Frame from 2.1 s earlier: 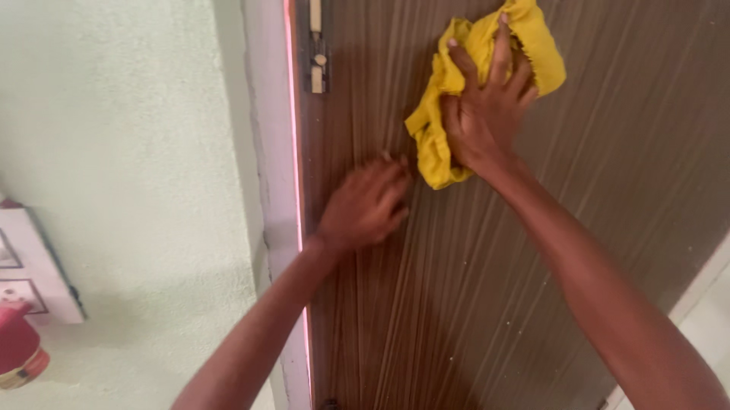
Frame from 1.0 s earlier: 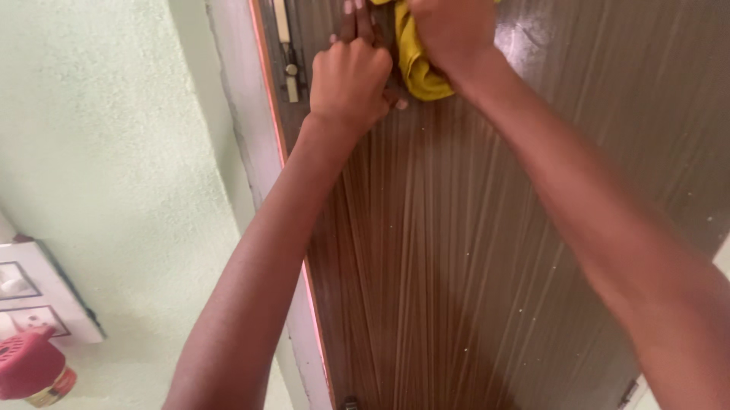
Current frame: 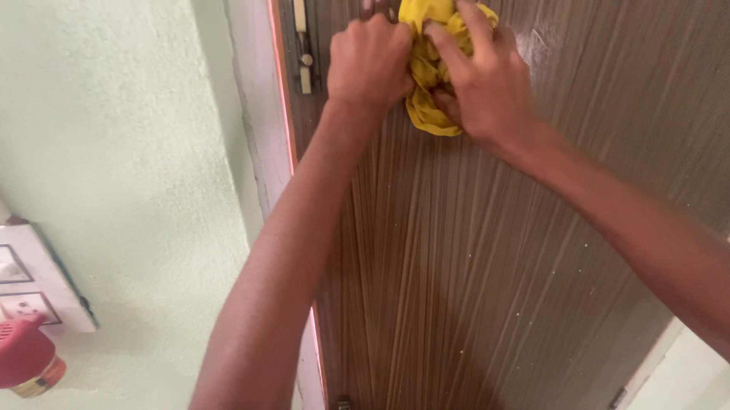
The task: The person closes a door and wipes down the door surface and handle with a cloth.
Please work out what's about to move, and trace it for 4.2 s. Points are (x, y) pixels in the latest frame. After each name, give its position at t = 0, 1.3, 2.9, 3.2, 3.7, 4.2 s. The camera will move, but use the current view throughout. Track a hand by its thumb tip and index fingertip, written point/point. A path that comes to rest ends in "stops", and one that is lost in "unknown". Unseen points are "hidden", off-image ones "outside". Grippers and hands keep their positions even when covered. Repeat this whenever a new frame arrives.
yellow cloth: (440, 63) hidden hidden outside (502, 1) outside
left hand: (398, 63)/(393, 50) (434, 104)/(388, 28) (429, 105)/(379, 20) (421, 92)/(395, 16) (430, 103)/(381, 13) (433, 104)/(381, 15)

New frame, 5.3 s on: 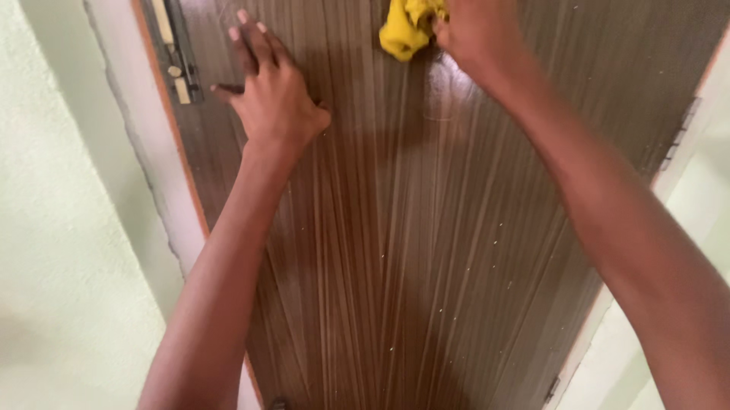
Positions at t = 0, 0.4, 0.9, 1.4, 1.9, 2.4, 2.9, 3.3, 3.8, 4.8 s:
yellow cloth: (411, 25) (505, 49) (605, 47) (504, 51) (500, 47) (528, 29) (597, 17) (630, 18) (692, 25) outside
left hand: (324, 115)/(263, 27) (386, 129)/(351, 16) (422, 129)/(401, 18) (413, 131)/(410, 23) (415, 93)/(460, 9) (407, 104)/(459, 15) (445, 139)/(461, 9) (447, 139)/(463, 12) (448, 137)/(462, 10) (439, 139)/(462, 7)
right hand: (439, 30)/(438, 6) (527, 56)/(526, 26) (613, 55)/(625, 39) (456, 69)/(489, 39) (487, 68)/(471, 32) (536, 31)/(540, 25) (605, 15)/(622, 5) (655, 7)/(664, 1) (723, 13)/outside outside

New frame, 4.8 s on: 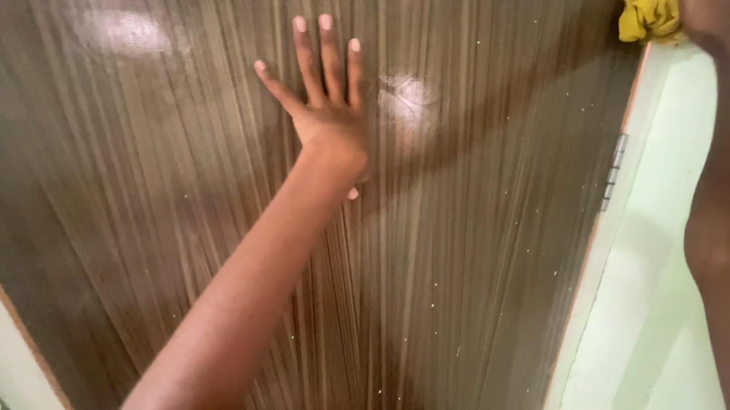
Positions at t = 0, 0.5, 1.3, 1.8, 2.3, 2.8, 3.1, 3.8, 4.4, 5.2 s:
yellow cloth: (650, 19) (645, 39) (637, 72) (622, 97) (455, 79) (561, 79) (607, 125) (395, 63) (395, 112) (585, 151)
left hand: (346, 194)/(350, 42) (354, 192)/(352, 46) (353, 194)/(350, 44) (331, 171)/(346, 46) (347, 191)/(352, 45) (347, 196)/(351, 53) (346, 191)/(346, 46) (346, 188)/(327, 49) (347, 193)/(344, 59) (338, 188)/(354, 83)

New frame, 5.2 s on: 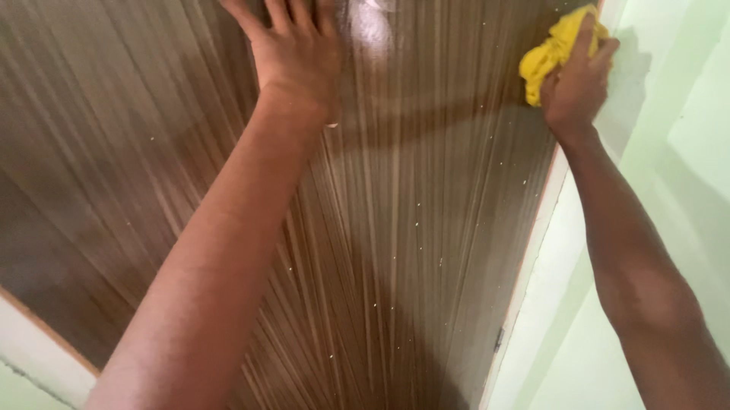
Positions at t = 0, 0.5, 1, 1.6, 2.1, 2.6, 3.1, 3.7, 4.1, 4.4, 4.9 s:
yellow cloth: (557, 55) (574, 91) (595, 95) (590, 68) (574, 117) (539, 204) (516, 23) (486, 75) (567, 72) (547, 95) (455, 74)
left hand: (316, 116)/outside (332, 121)/(321, 0) (333, 121)/(323, 38) (323, 119)/(312, 15) (328, 118)/outside (327, 114)/outside (331, 110)/outside (331, 112)/outside (326, 116)/outside (318, 116)/outside (323, 117)/outside
right hand: (565, 73)/(595, 19) (574, 108)/(595, 65) (604, 90)/(627, 76) (595, 63)/(612, 48) (581, 117)/(593, 98) (550, 195)/(547, 196) (478, 28)/outside (488, 114)/(464, 100) (539, 100)/(567, 54) (543, 88)/(568, 66) (441, 91)/(465, 41)

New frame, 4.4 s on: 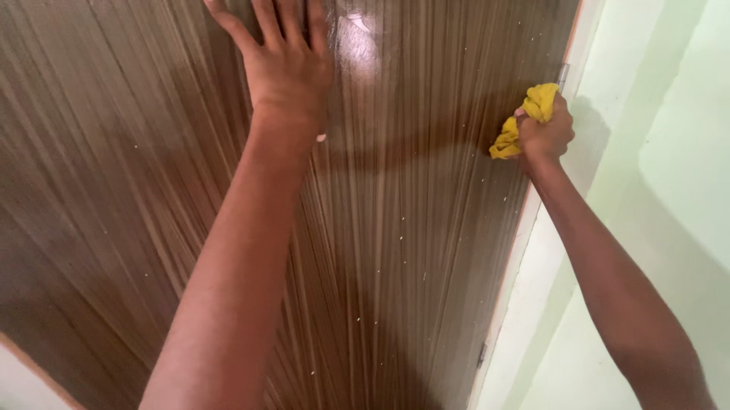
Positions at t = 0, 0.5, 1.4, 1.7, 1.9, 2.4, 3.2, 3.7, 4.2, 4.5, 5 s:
yellow cloth: (526, 118) (440, 97) (533, 31) (566, 44) (565, 37) (490, 24) outside (424, 21) (529, 120) (509, 118) (365, 53)
left hand: (308, 133)/outside (313, 134)/outside (320, 139)/outside (320, 137)/outside (319, 135)/outside (320, 138)/outside (320, 128)/outside (319, 135)/(268, 13) (261, 205)/(264, 83) (260, 205)/(261, 79) (258, 203)/(201, 72)
right hand: (522, 112)/(545, 93) (426, 112)/(449, 67) (528, 43)/(552, 7) (577, 42)/(587, 23) (582, 27)/(593, 10) unknown

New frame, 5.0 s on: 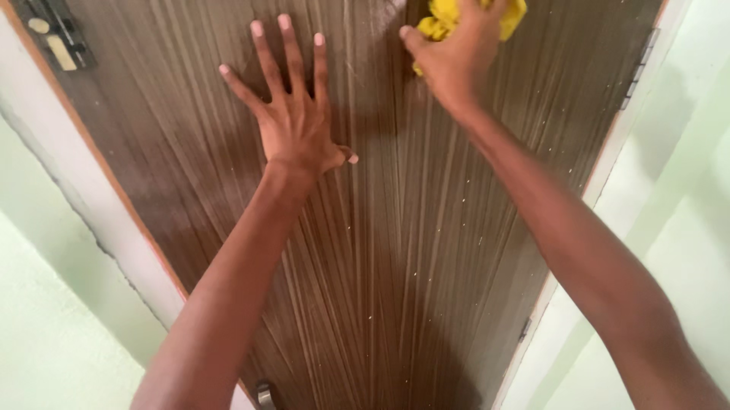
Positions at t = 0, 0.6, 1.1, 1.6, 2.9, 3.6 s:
yellow cloth: (462, 18) (383, 86) (466, 72) (512, 109) (385, 122) (371, 127)
left hand: (350, 157)/(320, 35) (307, 174)/(316, 53) (262, 172)/(302, 79) (270, 194)/(234, 73) (265, 200)/(234, 85) (358, 143)/(372, 98)
right hand: (409, 29)/outside (401, 122)/(357, 112) (456, 115)/(439, 84) (497, 112)/(537, 91) (368, 147)/(379, 113) (356, 160)/(360, 129)

